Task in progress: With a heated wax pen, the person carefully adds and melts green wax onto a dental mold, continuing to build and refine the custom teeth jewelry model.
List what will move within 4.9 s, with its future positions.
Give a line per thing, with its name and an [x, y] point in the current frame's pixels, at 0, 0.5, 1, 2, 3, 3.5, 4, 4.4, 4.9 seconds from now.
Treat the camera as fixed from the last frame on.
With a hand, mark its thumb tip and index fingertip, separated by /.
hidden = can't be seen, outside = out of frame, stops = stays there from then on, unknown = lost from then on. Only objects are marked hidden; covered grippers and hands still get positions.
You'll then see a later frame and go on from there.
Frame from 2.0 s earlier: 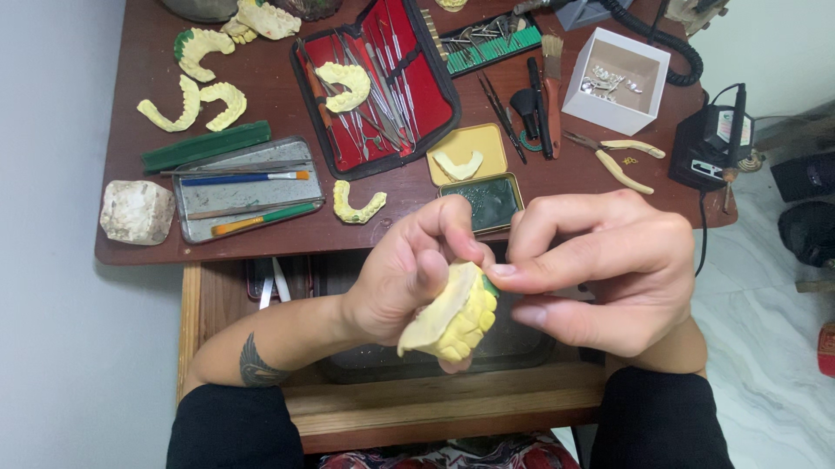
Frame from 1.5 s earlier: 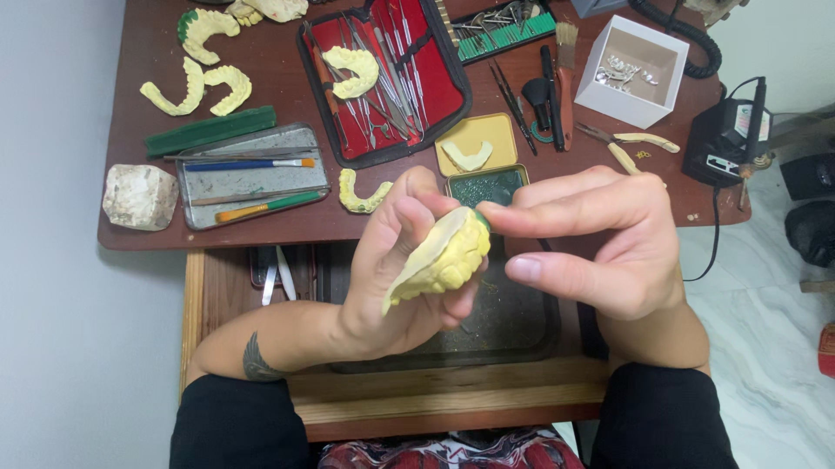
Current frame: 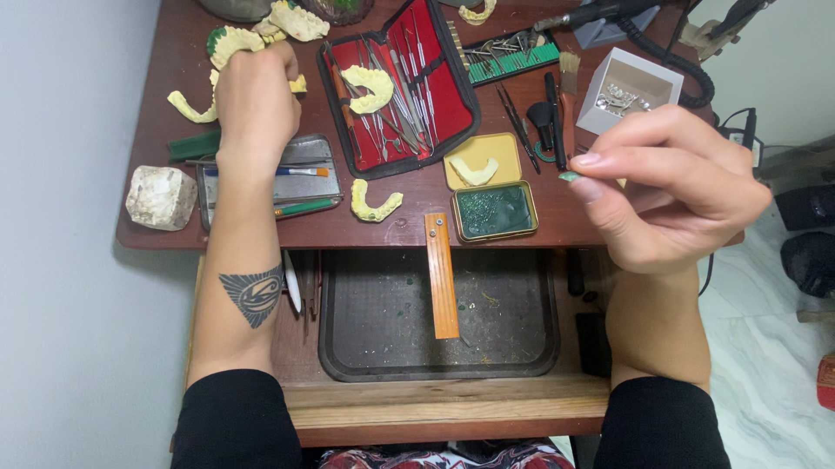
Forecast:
pale yellow dental mold with handwriting: [373, 86] [379, 90] [452, 127] [520, 251] [559, 274] [572, 280] [557, 303] [546, 319] [561, 320]
small green wax tooth piece: [569, 176] [564, 192] [536, 218] [536, 289] [575, 287] [569, 287] [560, 299] [550, 301] [552, 280]
left hand: [264, 96]/[289, 80] [369, 120]/[367, 57] [466, 159]/[442, 91] [497, 315]/[514, 253] [526, 320]/[560, 266] [519, 291]/[552, 267] [506, 326]/[543, 284] [526, 371]/[542, 285] [516, 308]/[537, 266]
right hand: [576, 173]/[589, 155] [569, 184]/[585, 169] [545, 210]/[547, 202] [554, 298]/[554, 291] [572, 285]/[581, 276] [588, 286]/[578, 278] [568, 300]/[578, 285] [555, 301]/[559, 281] [547, 292]/[564, 263]

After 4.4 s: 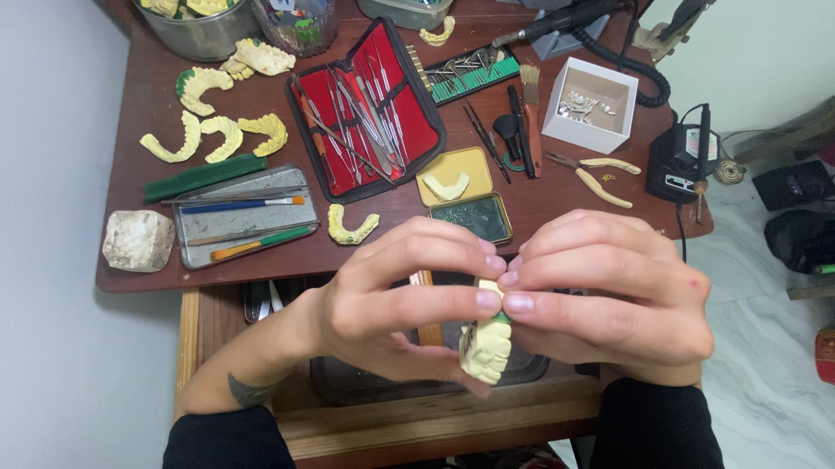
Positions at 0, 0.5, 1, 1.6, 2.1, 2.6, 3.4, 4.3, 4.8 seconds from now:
pale yellow dental mold with handwriting: [487, 339] [490, 341] [462, 291] [434, 275] [415, 280] [408, 299] [389, 294] [403, 334] [403, 330]
small green wax tooth piece: [501, 317] [504, 296] [476, 248] [463, 242] [459, 248] [451, 266] [425, 259] [424, 307] [420, 297]
black corded heated wax pen: [702, 158] [702, 158] [702, 158] [702, 158] [700, 157] [714, 146] [629, 160] [560, 321] [556, 319]
left hand: [488, 387]/[490, 303] [475, 325]/[488, 283] [456, 270]/[463, 252] [460, 280]/[444, 240] [447, 284]/[424, 223] [434, 302]/[429, 262] [421, 294]/[396, 262] [409, 356]/[380, 322] [423, 352]/[376, 318]
right hand: [504, 317]/[507, 297] [501, 307]/[514, 278] [480, 264]/[497, 240] [670, 91]/[687, 90] [683, 149]/[709, 160] [702, 144]/[713, 153] [708, 200]/[698, 156] [541, 350]/[564, 305] [538, 335]/[557, 301]

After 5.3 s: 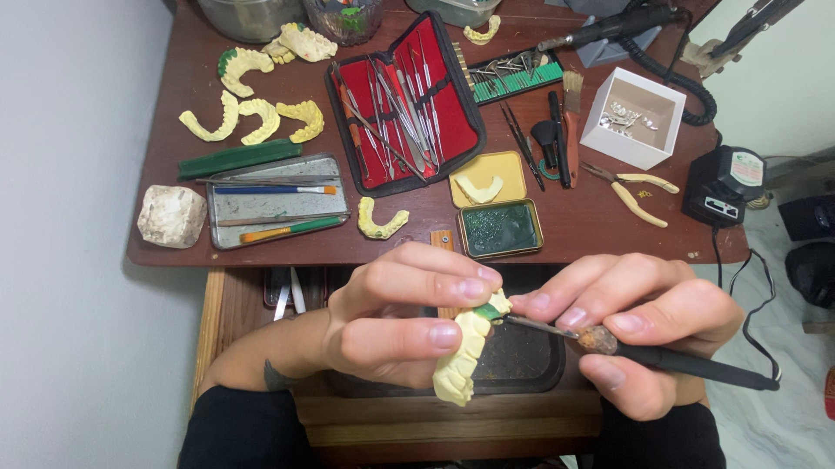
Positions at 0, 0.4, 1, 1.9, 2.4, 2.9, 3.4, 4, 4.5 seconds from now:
pale yellow dental mold with handwriting: [467, 343] [468, 343] [466, 343] [446, 336] [462, 359] stops
small green wax tooth piece: [487, 313] [487, 318] [487, 318] [504, 299] [521, 329] [526, 337] stops
black corded heated wax pen: [645, 353] [643, 355] [643, 357] [675, 341] [689, 345] stops
left hand: [461, 360]/[448, 334] [459, 361]/[451, 339] [462, 364]/[446, 340] [486, 335]/[460, 279] [500, 362]/[489, 296] [500, 367]/[492, 303] stops
right hand: [594, 358]/[628, 332] [595, 360]/[627, 334] [593, 362]/[629, 336] [636, 342]/[664, 316] [639, 359]/[659, 328] [637, 354]/[657, 327] [632, 350]/[658, 329] [625, 352]/[660, 339] [618, 350]/[661, 339]

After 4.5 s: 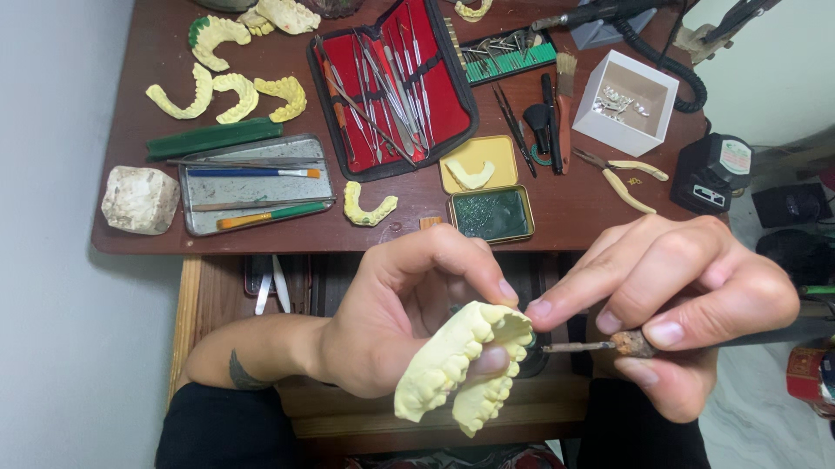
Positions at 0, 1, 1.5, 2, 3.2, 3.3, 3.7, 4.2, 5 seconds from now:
left hand: [502, 364]/[497, 298] [501, 367]/[498, 301] [502, 369]/[497, 302] [501, 371]/[495, 304] [496, 377]/[495, 310] stops
right hand: [625, 347]/[673, 337] [632, 349]/[673, 336] [639, 347]/[671, 330] [638, 344]/[669, 328] [651, 348]/[668, 323] [649, 347]/[666, 324] stops

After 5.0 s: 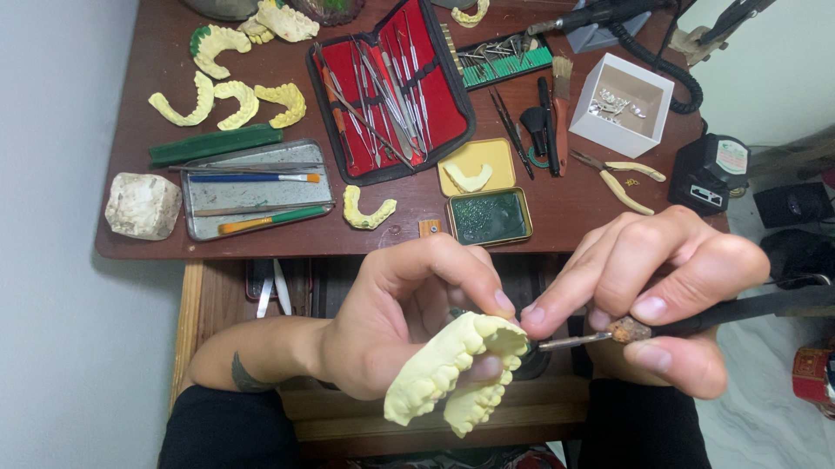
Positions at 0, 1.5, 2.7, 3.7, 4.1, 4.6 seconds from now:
small green wax tooth piece: [526, 348] [527, 345] [528, 351] [526, 361] [524, 367] hidden
left hand: [492, 375]/[492, 309] [494, 370]/[498, 307] [490, 373]/[496, 311] [485, 379]/[498, 319] [474, 378]/[499, 322] [451, 377]/[499, 324]

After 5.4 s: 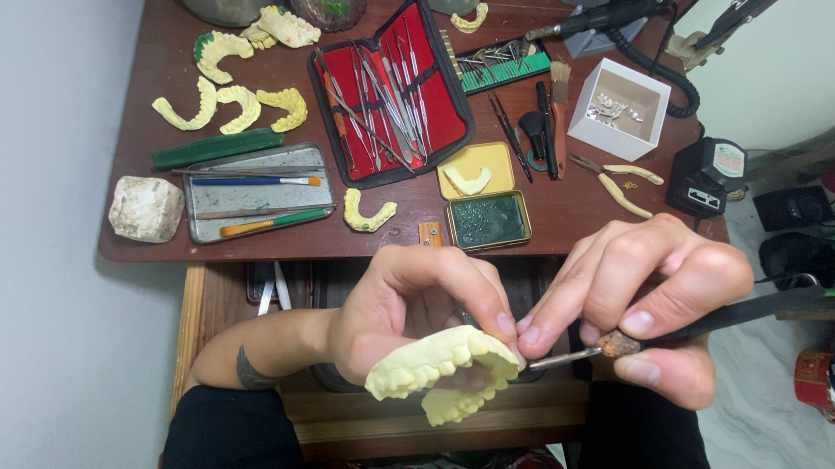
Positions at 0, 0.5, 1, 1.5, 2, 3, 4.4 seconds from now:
pale yellow dental mold with handwriting: [442, 361] [442, 361] [459, 379] [472, 382] [472, 382] [470, 384] [492, 402]
small green wax tooth piece: hidden hidden [510, 340] [512, 342] [512, 343] [511, 347] [511, 373]
black corded heated wax pen: [675, 330] [675, 334] [693, 361] [684, 368] [679, 369] [681, 368] [686, 385]
left hand: [455, 376]/[501, 328] [460, 381]/[500, 328] [481, 374]/[473, 342] [489, 368]/[468, 354] [489, 379]/[468, 353] [481, 376]/[469, 359] [491, 371]/[475, 406]
right hand: [628, 350]/[643, 326] [627, 355]/[642, 330] [653, 369]/[676, 345] [633, 366]/[674, 348] [629, 367]/[670, 350] [633, 367]/[669, 352] [634, 387]/[672, 369]

